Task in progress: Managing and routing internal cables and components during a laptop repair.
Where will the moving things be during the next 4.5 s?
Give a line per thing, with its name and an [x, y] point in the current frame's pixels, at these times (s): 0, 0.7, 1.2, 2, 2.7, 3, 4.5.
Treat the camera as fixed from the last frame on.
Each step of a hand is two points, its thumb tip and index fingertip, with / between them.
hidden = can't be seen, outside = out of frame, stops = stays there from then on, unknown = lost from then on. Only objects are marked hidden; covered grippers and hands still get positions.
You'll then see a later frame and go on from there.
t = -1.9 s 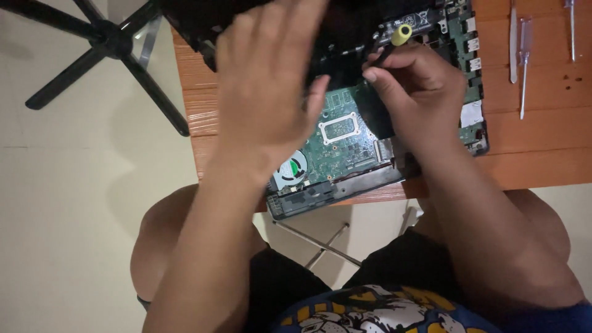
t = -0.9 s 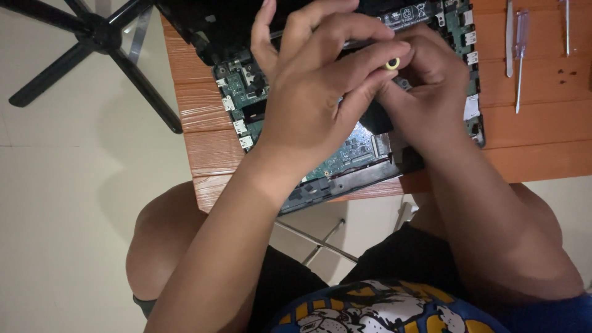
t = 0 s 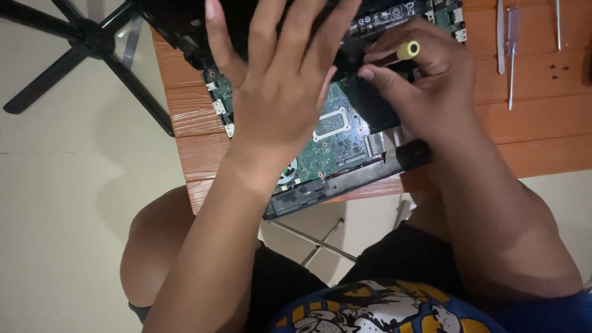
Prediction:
black precision screwdriver with yellow cap: [393, 57] [383, 42] [367, 59] [388, 74] [384, 70] [383, 72] [426, 17]
left hand: [323, 19]/outside [343, 68]/[348, 62] [367, 62]/[385, 49] [388, 73]/[402, 63] [384, 72]/[392, 64] [385, 71]/[393, 63] [340, 75]/[347, 22]
right hand: [358, 67]/[372, 59] [356, 62]/[372, 58] [353, 68]/[365, 62] [376, 59]/[384, 71] [366, 64]/[375, 59] [369, 62]/[368, 62] [406, 25]/[399, 21]

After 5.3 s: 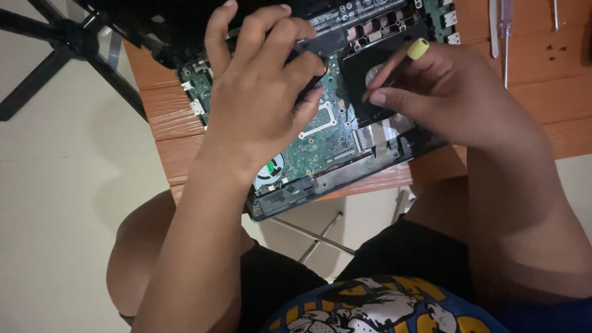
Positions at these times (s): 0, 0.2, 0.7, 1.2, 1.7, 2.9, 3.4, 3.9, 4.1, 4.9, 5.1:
black precision screwdriver with yellow cap: [398, 70] [392, 76] [391, 87] [379, 109] [399, 146] [400, 155] [399, 133] [405, 127] [398, 124] [397, 141] [393, 139]
black plastic insulating sheet: [310, 69] [311, 72] [307, 73] [307, 73] [251, 110] stops
left hand: [320, 88]/[315, 71] [319, 86]/[314, 74] [320, 91]/[312, 72] [323, 95]/[315, 75] [387, 148]/[390, 123] [407, 170]/[406, 157] [381, 182]/[393, 93] [319, 162]/[348, 120] [332, 140]/[373, 113] [411, 150]/[394, 140] [405, 146]/[393, 137]
right hand: [374, 100]/[371, 89] [370, 104]/[366, 95] [368, 121]/[364, 107] [364, 133]/[360, 124] [367, 150]/[372, 135] [374, 149]/[388, 154] [372, 147]/[380, 136] [379, 142]/[384, 131] [379, 140]/[373, 128] [386, 158]/[370, 135] [368, 142]/[393, 140]

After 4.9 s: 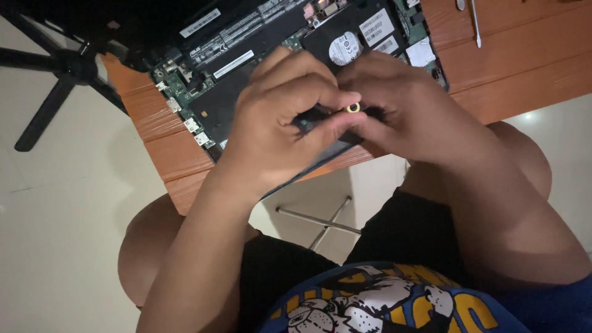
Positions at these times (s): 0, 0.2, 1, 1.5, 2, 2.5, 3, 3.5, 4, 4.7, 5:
black precision screwdriver with yellow cap: [352, 108] [351, 107] [357, 113] [358, 114] [354, 112] [348, 111] [344, 107] [268, 60] [235, 47] [229, 41] [240, 42]
left hand: [365, 114]/[347, 107] [357, 111]/[346, 105] [369, 120]/[352, 111] [369, 117]/[349, 113] [366, 117]/[344, 108] [361, 122]/[338, 108] [363, 116]/[329, 109] [293, 56]/[264, 61] [195, 21]/[192, 29] [187, 10]/[190, 22] [204, 14]/[206, 24]
right hand: [343, 126]/[331, 108] [329, 114]/[356, 110] [329, 120]/[354, 113] [337, 125]/[358, 113] [334, 126]/[360, 111] [343, 125]/[350, 107] [349, 118]/[340, 112] [326, 121]/[333, 117] [394, 73]/[393, 69] outside/[542, 12] outside

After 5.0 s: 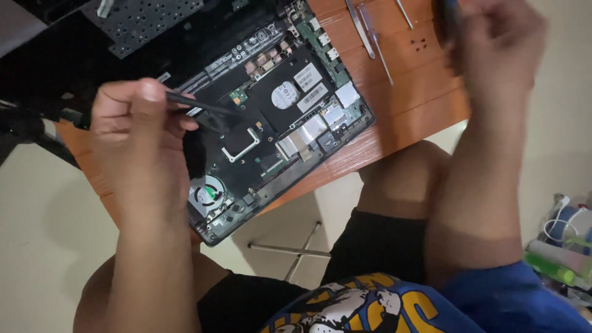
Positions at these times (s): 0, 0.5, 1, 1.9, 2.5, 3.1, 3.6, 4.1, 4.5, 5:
black precision screwdriver with yellow cap: [187, 101] [211, 121] [300, 59] [289, 78] outside [368, 33] stops
clear purple-handled screwdriver: [375, 39] [375, 39] [375, 39] [375, 39] [375, 39] [375, 39] [375, 39] [360, 31] [312, 75] [296, 96]
black plastic insulating sheet: [229, 137] [229, 137] [234, 146] [220, 145] [222, 132] [199, 117] [192, 99] [205, 94] stops
left hand: [150, 86]/[153, 90] [244, 115]/[226, 108] [256, 187]/[253, 127] [232, 178]/[207, 112] [211, 140]/[184, 119] [175, 131]/[179, 123] [173, 113]/[169, 118] [182, 108]/[169, 119] [183, 105]/[167, 115] [184, 107]/[166, 114]
right hand: [472, 24]/[457, 26] [268, 135]/[265, 131] [314, 44]/[313, 52] [307, 63]/[299, 72] [410, 12]/[412, 37] [397, 28]/[395, 31] [373, 39]/[386, 43] [372, 39]/[363, 46] [306, 87]/[304, 86] [288, 103]/[284, 107]

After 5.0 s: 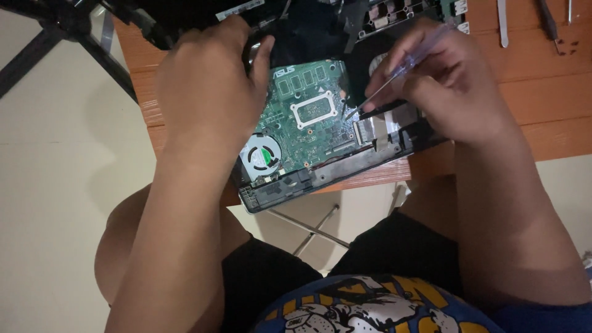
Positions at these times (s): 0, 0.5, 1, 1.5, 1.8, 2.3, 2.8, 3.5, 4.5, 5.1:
clear purple-handled screwdriver: [405, 67] [372, 89] [366, 96] [368, 101] [361, 107] [351, 118] [417, 77] [337, 134] [324, 214] [461, 65]
black plastic insulating sheet: [305, 35] [304, 42] [304, 46] [297, 35] [300, 34] [302, 42] [302, 40] [298, 42] [294, 35] [302, 90]
left hand: [265, 43]/[243, 46] [264, 40]/[249, 38] [265, 38]/[259, 30] [267, 39]/[246, 49] [268, 37]/[248, 54] [263, 39]/[260, 29] [265, 41]/[245, 62] [262, 43]/[255, 33] [256, 41]/[245, 45] [266, 98]/[256, 94]
right hand: [395, 73]/[390, 76] [349, 105]/[342, 105] [345, 110]/[341, 107] [344, 113]/[343, 114] [336, 119]/[338, 113] [325, 135]/[319, 141] [389, 93]/[386, 105] [310, 142]/[311, 139] [290, 189]/[303, 191] [440, 59]/[437, 54]

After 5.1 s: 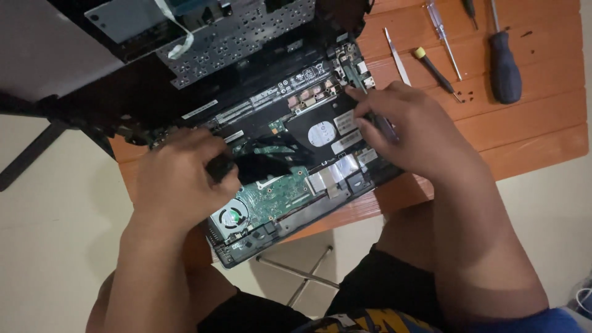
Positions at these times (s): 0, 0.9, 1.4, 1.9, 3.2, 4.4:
clear purple-handled screwdriver: [381, 125] [301, 221] [313, 215] [461, 83] [400, 82] [393, 75]
black plastic insulating sheet: [259, 159] [231, 163] [236, 161] [241, 129] [269, 171] [273, 176]
left hand: [229, 170]/[221, 167] [217, 183]/[214, 158] [213, 175]/[212, 155] [217, 142]/[205, 162] [236, 172]/[254, 146] [310, 197]/[313, 154]
right hand: [360, 124]/[357, 121] [285, 229]/[316, 204] [303, 245]/[316, 199] [482, 42]/[459, 79] [388, 80]/[364, 111] [413, 53]/[394, 65]

